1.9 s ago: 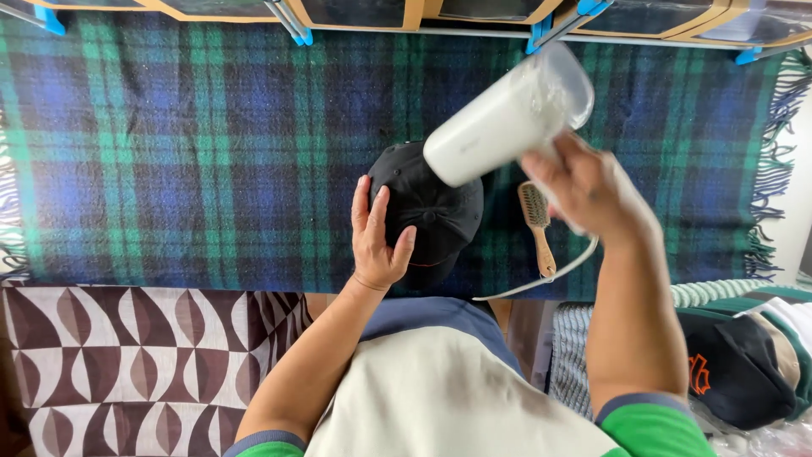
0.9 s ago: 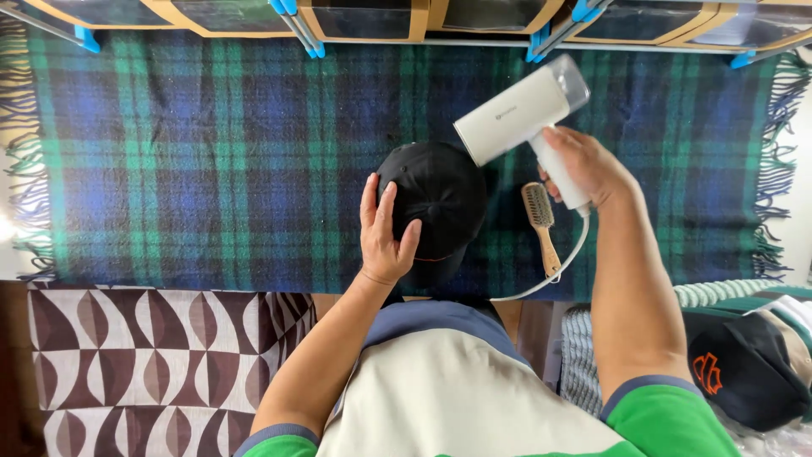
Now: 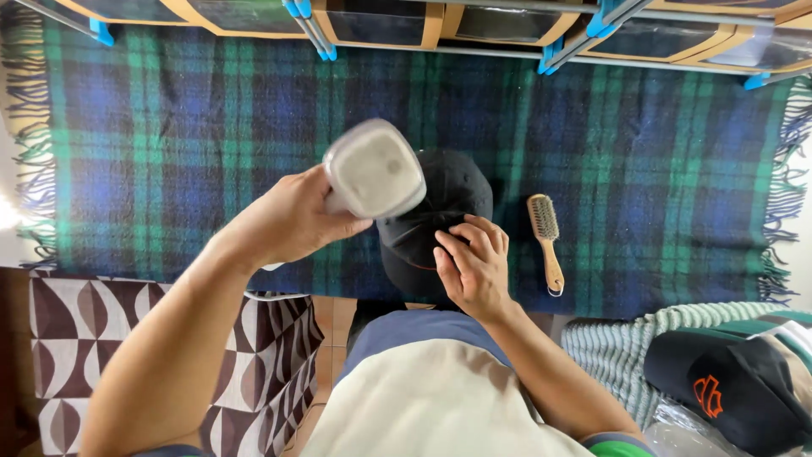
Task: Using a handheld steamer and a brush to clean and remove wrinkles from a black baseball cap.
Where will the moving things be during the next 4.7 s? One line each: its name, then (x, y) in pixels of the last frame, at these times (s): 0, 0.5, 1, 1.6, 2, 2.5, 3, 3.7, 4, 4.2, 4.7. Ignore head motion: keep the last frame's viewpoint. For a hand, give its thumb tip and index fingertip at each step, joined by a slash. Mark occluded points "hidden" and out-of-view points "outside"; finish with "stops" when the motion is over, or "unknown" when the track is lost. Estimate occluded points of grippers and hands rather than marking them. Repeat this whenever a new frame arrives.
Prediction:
white handheld steamer: (373, 173) (514, 181) (382, 90) (385, 124) (314, 247) (314, 302) (440, 342) (400, 319) (366, 301) (403, 305) (482, 304)
black baseball cap with orange logo: (438, 223) (422, 246) (431, 216) (419, 232) (427, 227) (428, 224) (428, 224) (431, 218) stops
left hand: (362, 227)/(355, 187) (463, 205)/(444, 184) (364, 105)/(333, 125) (372, 168)/(372, 138) (330, 273)/(329, 267) (367, 316)/(363, 316) (368, 286)/(363, 266) (368, 265)/(391, 270) (367, 266)/(398, 272) (367, 262)/(402, 269) (390, 264)/(398, 274)
right hand: (438, 248)/(437, 235) (440, 251)/(436, 236) (438, 243)/(436, 234) (451, 186)/(453, 154) (452, 169)/(448, 151) (392, 362)/(391, 326) (471, 374)/(469, 343) (423, 355)/(436, 318) (392, 332)/(406, 300) (427, 341)/(439, 304) (506, 331)/(518, 322)

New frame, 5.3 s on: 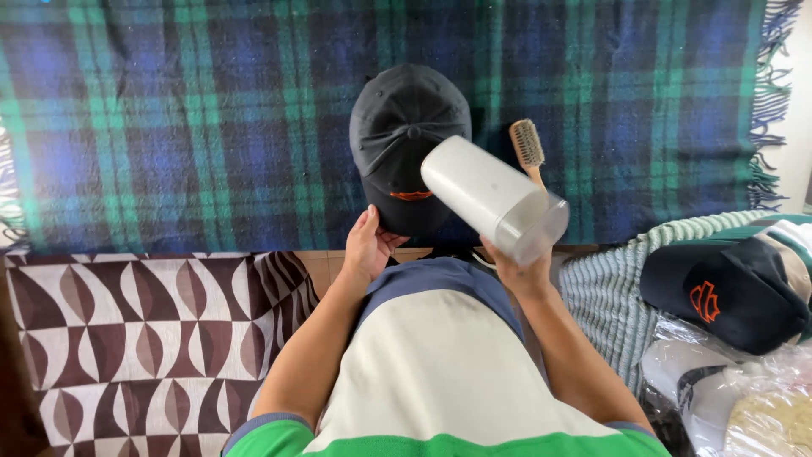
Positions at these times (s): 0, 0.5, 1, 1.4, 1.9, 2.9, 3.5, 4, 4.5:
white handheld steamer: (492, 199) (526, 183) (520, 139) (471, 125) (421, 55) (435, 6) outside (290, 103) (299, 164)
black baseball cap with orange logo: (406, 145) (413, 145) (412, 145) (387, 136) (416, 148) (414, 140) (391, 137) (393, 143) (399, 156)
left hand: (372, 206)/(382, 212) (375, 118)/(362, 90) (356, 116)/(350, 94) (488, 204)/(457, 125) (405, 106)/(375, 75) (380, 51)/(358, 69) (327, 18)/(324, 26) (294, 134)/(296, 137) (315, 190)/(321, 197)
right hand: (492, 239)/(497, 227) (528, 210)/(507, 215) (530, 160)/(516, 182) (434, 201)/(444, 185) (416, 173)/(420, 149) (420, 171)/(428, 149) (419, 134)/(429, 98) (425, 133)/(431, 89) (433, 138)/(446, 97)

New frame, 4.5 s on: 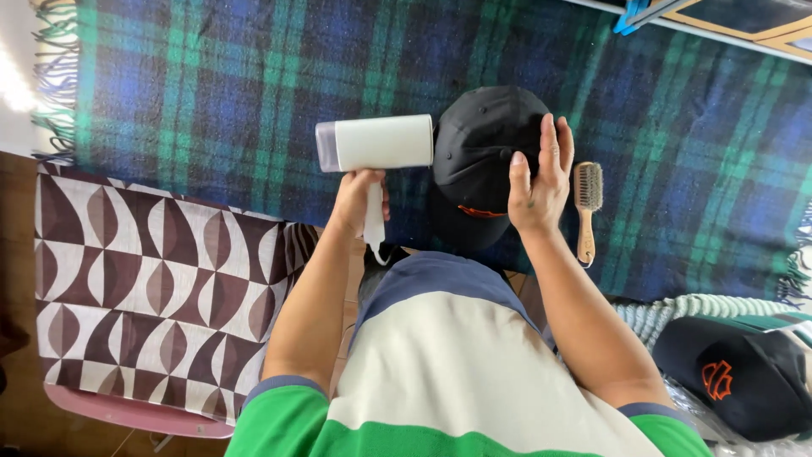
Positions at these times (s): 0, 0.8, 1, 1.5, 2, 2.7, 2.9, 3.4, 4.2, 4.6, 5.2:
white handheld steamer: (374, 145) (453, 196) (459, 235) (411, 225) (522, 93) (614, 102) (546, 97) (504, 98) (625, 108) (522, 99) (558, 92)
black baseball cap with orange logo: (486, 165) (489, 151) (492, 150) (489, 160) (495, 179) (496, 180) (504, 168) (491, 171) (487, 179) (489, 173) (501, 163)
left hand: (384, 174)/(385, 182) (446, 244)/(416, 204) (431, 261)/(422, 244) (436, 236)/(401, 215) (493, 147)/(463, 109) (554, 131)/(532, 103) (496, 135)/(471, 100) (475, 138)/(448, 100) (553, 131)/(544, 110) (478, 134)/(456, 98) (506, 127)/(492, 89)
right hand: (522, 156)/(549, 120) (513, 124)/(518, 87) (523, 122)/(529, 90) (536, 130)/(546, 101) (514, 170)/(563, 139) (503, 175)/(558, 144) (506, 177)/(560, 143) (495, 220)/(500, 214) (493, 217)/(497, 214) (500, 216)/(505, 212) (565, 193)/(561, 175)

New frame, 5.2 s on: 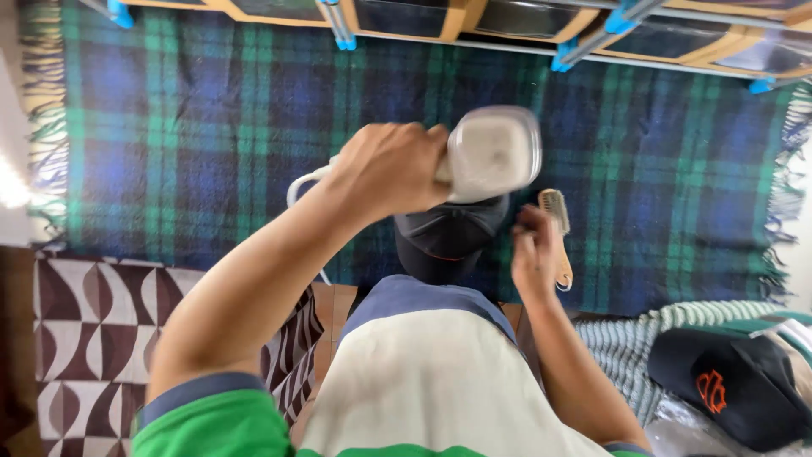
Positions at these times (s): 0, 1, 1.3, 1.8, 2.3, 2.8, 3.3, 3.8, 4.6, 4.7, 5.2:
white handheld steamer: (490, 155) (346, 184) (368, 214) (556, 185) (457, 164) (542, 118) (574, 211) (569, 174) (460, 303) (426, 297) (402, 289)
black baseball cap with orange logo: (449, 221) (445, 210) (462, 202) (446, 206) (451, 224) (456, 203) (451, 206) (454, 209) (455, 196) stops
left hand: (447, 190)/(433, 156) (342, 207)/(336, 213) (383, 254)/(383, 252) (453, 234)/(398, 188) (455, 240)/(401, 190) (457, 244)/(398, 189) (455, 243)/(396, 189) (454, 245)/(394, 191) (404, 255)/(410, 252) (405, 258)/(410, 254) (389, 254)/(414, 260)
right hand: (529, 231)/(523, 214) (480, 198)/(493, 167) (399, 312)/(418, 253) (551, 246)/(537, 219) (483, 209)/(510, 184) (567, 125)/(567, 153) (582, 243)/(575, 230) (583, 197)/(571, 206) (480, 336)/(491, 318) (452, 331)/(454, 294) (422, 315)/(433, 286)

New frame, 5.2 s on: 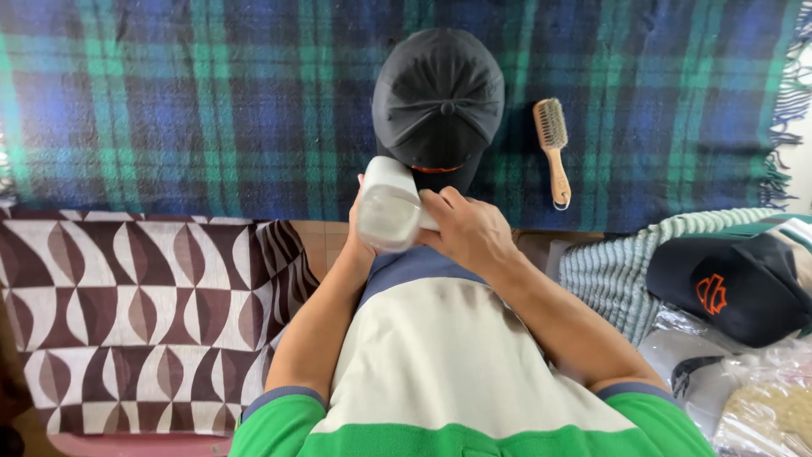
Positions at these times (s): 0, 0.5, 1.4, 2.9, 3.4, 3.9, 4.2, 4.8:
white handheld steamer: (390, 204) (554, 187) (608, 126) (538, 3) (313, 88) (331, 6) outside (269, 74)
black baseball cap with orange logo: (438, 109) (438, 119) (437, 119) (438, 143) (445, 112) (443, 113) (441, 112) (440, 124)
left hand: (374, 179)/(401, 185) (390, 181)/(397, 188) (386, 188)/(384, 191) (505, 53)/(471, 19) (316, 132)/(316, 120) (328, 49)/(324, 57) (342, 24)/(328, 15) (289, 95)/(292, 111)
right hand: (414, 231)/(423, 197) (547, 217)/(567, 217) (570, 152)/(559, 172) (440, 142)/(508, 87) (442, 141)/(516, 80) (436, 147)/(515, 83) (442, 146)/(516, 81) (493, 158)/(488, 148)

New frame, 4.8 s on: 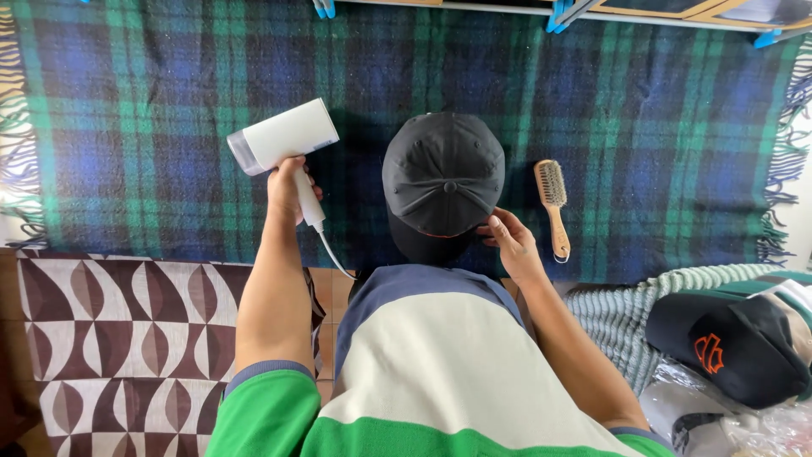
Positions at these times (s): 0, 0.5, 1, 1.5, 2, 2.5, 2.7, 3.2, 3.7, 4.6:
black baseball cap with orange logo: (443, 185) (442, 184) (447, 179) (454, 87) (459, 87) (429, 219) (427, 212) (428, 215) (432, 225) (445, 213)
left hand: (302, 158)/(305, 170) (344, 182)/(328, 171) (384, 166)/(385, 147) (397, 58)/(397, 55) (394, 88)/(394, 85) (383, 221)/(376, 210) (375, 215)/(368, 203) (407, 208)/(412, 182) (410, 231)/(406, 185) (390, 183)/(395, 174)
right hand: (492, 218)/(488, 206) (509, 193)/(502, 180) (521, 148)/(485, 147) (530, 43)/(497, 53) (540, 59)/(524, 74) (485, 205)/(481, 199) (485, 201)/(484, 196) (474, 213)/(463, 182) (475, 201)/(469, 195) (490, 199)/(484, 173)

